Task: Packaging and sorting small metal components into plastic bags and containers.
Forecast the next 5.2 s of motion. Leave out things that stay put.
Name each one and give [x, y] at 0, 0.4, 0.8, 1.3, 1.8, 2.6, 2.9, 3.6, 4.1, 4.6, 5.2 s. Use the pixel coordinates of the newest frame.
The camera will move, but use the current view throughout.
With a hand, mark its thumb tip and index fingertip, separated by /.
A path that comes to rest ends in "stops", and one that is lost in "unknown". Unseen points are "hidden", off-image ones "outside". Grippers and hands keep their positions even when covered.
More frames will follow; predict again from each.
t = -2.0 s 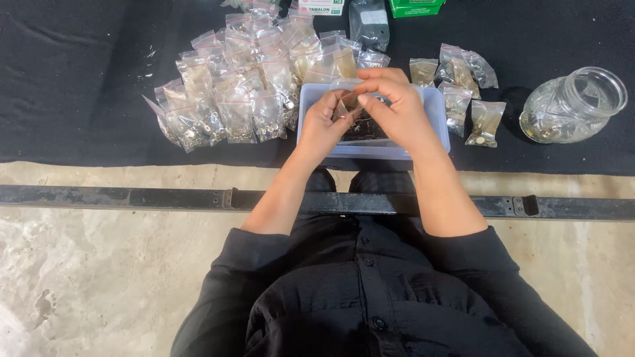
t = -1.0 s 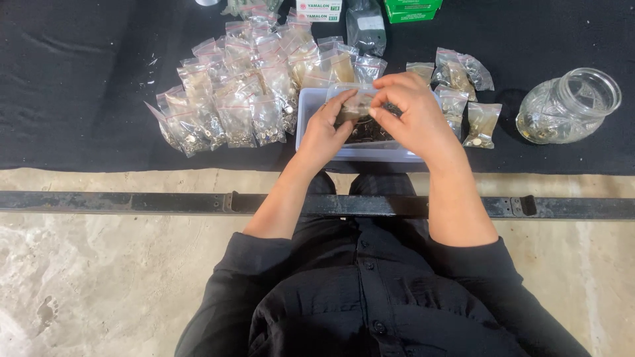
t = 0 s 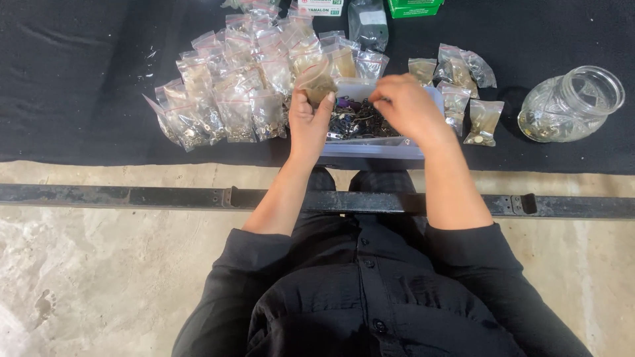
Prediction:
small brown-tinted zip bag: [316, 82] [316, 83] [322, 83] [354, 96] [356, 100] [356, 100] [323, 83] [318, 81] [337, 90] [355, 96] [366, 104]
small metal zipper pull: hidden hidden [347, 96] [391, 74] [373, 89] hidden hidden hidden hidden hidden hidden
left hand: [329, 93]/[318, 71] [327, 98]/[314, 78] [336, 97]/[322, 75] [354, 113]/[353, 84] [357, 117]/[354, 87] [354, 115]/[353, 87] [336, 96]/[331, 101] [330, 95]/[315, 76] [346, 102]/[336, 83] [353, 111]/[352, 85] [360, 120]/[361, 91]
right hand: [376, 103]/[373, 102] [354, 110]/[355, 110] [354, 99]/[354, 96] [393, 78]/[392, 74] [381, 93]/[380, 85] [370, 101]/[371, 103] [370, 77]/[365, 75] [351, 109]/[355, 110] [377, 88]/[378, 82] [395, 81]/[387, 78] [390, 90]/[383, 87]

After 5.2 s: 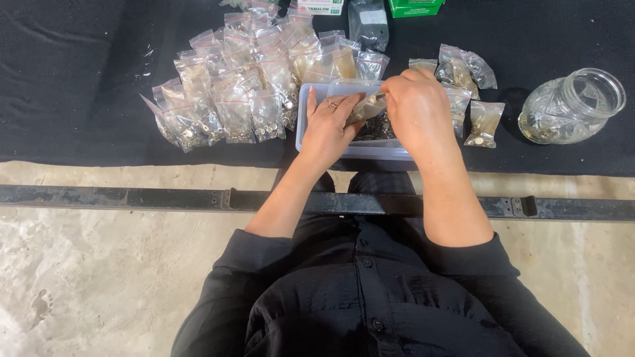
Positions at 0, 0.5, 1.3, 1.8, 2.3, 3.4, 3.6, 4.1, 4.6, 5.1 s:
small brown-tinted zip bag: [366, 107] [355, 102] [351, 101] [317, 84] [321, 83] [353, 98] [355, 100] [356, 106] [351, 98] [353, 107]
left hand: [360, 122]/[361, 94] [361, 118]/[353, 86] [358, 115]/[351, 115] [329, 98]/[321, 87] [328, 102]/[321, 90] [353, 113]/[351, 92] [353, 115]/[352, 93] [359, 119]/[359, 101] [361, 116]/[358, 109] [361, 112]/[362, 96]
right hand: [390, 93]/[384, 90] [378, 98]/[375, 89] [375, 101]/[369, 99] [357, 108]/[353, 109] [354, 111]/[355, 108] [400, 83]/[395, 83] [394, 89]/[396, 90] [371, 96]/[369, 97] [371, 95]/[372, 94] [363, 96]/[359, 98]

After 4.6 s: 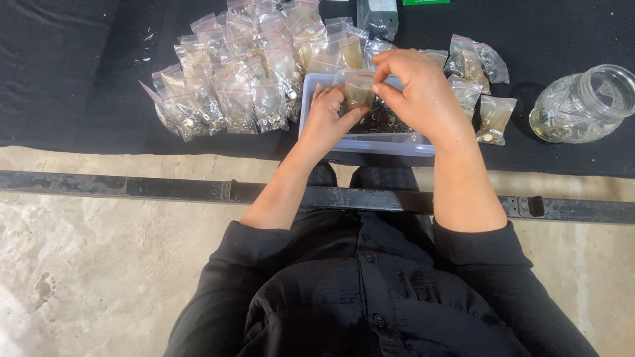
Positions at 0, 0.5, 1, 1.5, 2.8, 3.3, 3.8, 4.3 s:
small brown-tinted zip bag: [358, 90] [359, 99] [358, 105] [368, 98] [489, 77] [490, 79] [492, 82] [493, 85]
small clear zip bag of silver parts: [460, 50] [460, 50] [460, 50] [460, 50] [460, 50] [463, 50] [464, 30] [379, 102]
left hand: [367, 109]/[364, 101] [367, 105]/[369, 87] [350, 90]/[360, 90] [353, 93]/[363, 87] [359, 103]/[362, 85] [368, 113]/[372, 99] [369, 113]/[373, 98] [379, 113]/[379, 80]
right hand: [379, 86]/[379, 86] [370, 87]/[366, 90] [364, 99]/[363, 85] [382, 87]/[376, 86] [458, 65]/[455, 65] [450, 67]/[474, 50] [450, 65]/[463, 40] [370, 124]/[386, 95]

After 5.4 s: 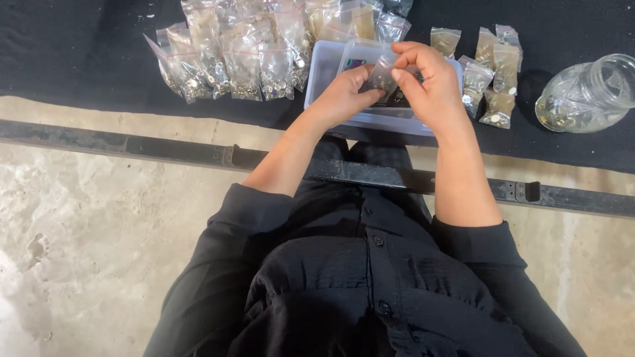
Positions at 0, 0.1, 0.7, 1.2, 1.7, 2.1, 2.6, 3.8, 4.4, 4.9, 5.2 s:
small clear zip bag of silver parts: [382, 76] [381, 76] [392, 84] [381, 83] [383, 76] [379, 77] [375, 63] [363, 65] [343, 38] [336, 41] [344, 47]
left hand: [384, 90]/[391, 79] [383, 89]/[393, 75] [390, 101]/[395, 85] [389, 103]/[390, 95] [389, 98]/[393, 76] [385, 96]/[390, 79] [387, 79]/[387, 58] [378, 75]/[381, 72] [358, 41]/[359, 39] [351, 43]/[349, 39] [359, 49]/[360, 42]
right hand: [398, 73]/[397, 70] [398, 76]/[396, 65] [402, 91]/[404, 95] [395, 85]/[391, 86] [395, 98]/[390, 74] [390, 96]/[379, 84] [402, 84]/[405, 46] [434, 69]/[426, 52] [382, 78]/[373, 80] [371, 83]/[373, 84] [409, 72]/[401, 74]

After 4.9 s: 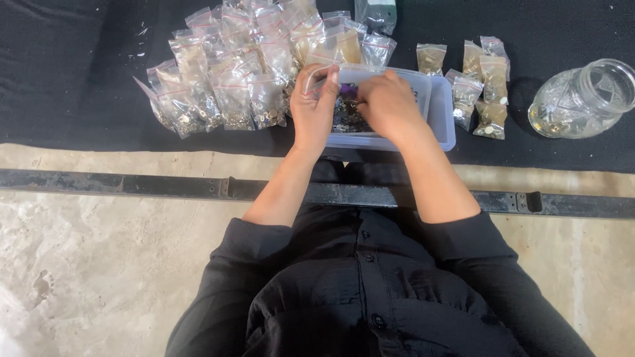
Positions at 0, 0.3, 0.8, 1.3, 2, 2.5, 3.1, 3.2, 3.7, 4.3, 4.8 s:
small clear zip bag of silver parts: [317, 82] [328, 85] [331, 88] [330, 87] [353, 97] [362, 99] [360, 102] [359, 103] [361, 103] [358, 104] [349, 101]
shiny silver zipper pull: hidden hidden hidden hidden [378, 86] [388, 80] [370, 89] [367, 93] hidden hidden hidden
left hand: [335, 75]/[334, 70] [344, 79]/[344, 72] [346, 82]/[345, 77] [346, 82]/[347, 76] [369, 99]/[364, 89] [372, 110]/[367, 96] [376, 110]/[366, 94] [375, 110]/[366, 95] [375, 109]/[366, 99] [376, 112]/[368, 96] [366, 108]/[364, 97]
right hand: [360, 106]/[362, 107] [397, 93]/[389, 95] [359, 96]/[364, 111] [375, 94]/[373, 94] [384, 87]/[381, 80] [391, 78]/[390, 73] [378, 92]/[376, 84] [372, 99]/[370, 94] [366, 91]/[372, 95] [365, 100]/[368, 104] [362, 103]/[354, 104]

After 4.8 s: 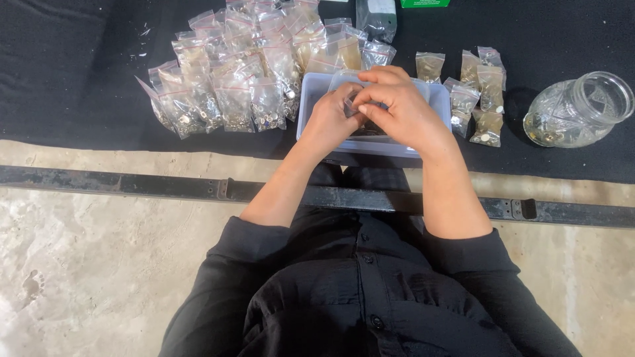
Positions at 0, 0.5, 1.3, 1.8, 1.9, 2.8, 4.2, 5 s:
small clear zip bag of silver parts: [350, 106] [325, 91] [334, 93] [340, 101] [340, 100] [350, 109] [352, 99] [325, 85]
left hand: [367, 113]/[365, 102] [342, 85]/[339, 84] [353, 89]/[347, 87] [356, 102]/[349, 93] [355, 101]/[348, 94] [361, 113]/[353, 103] [368, 118]/[354, 100] [335, 96]/[339, 71]
right hand: [363, 108]/[356, 109] [380, 101]/[374, 95] [365, 101]/[367, 106] [371, 105]/[363, 102] [362, 112]/[360, 111] [363, 100]/[358, 95] [362, 93]/[359, 96] [359, 123]/[354, 112]

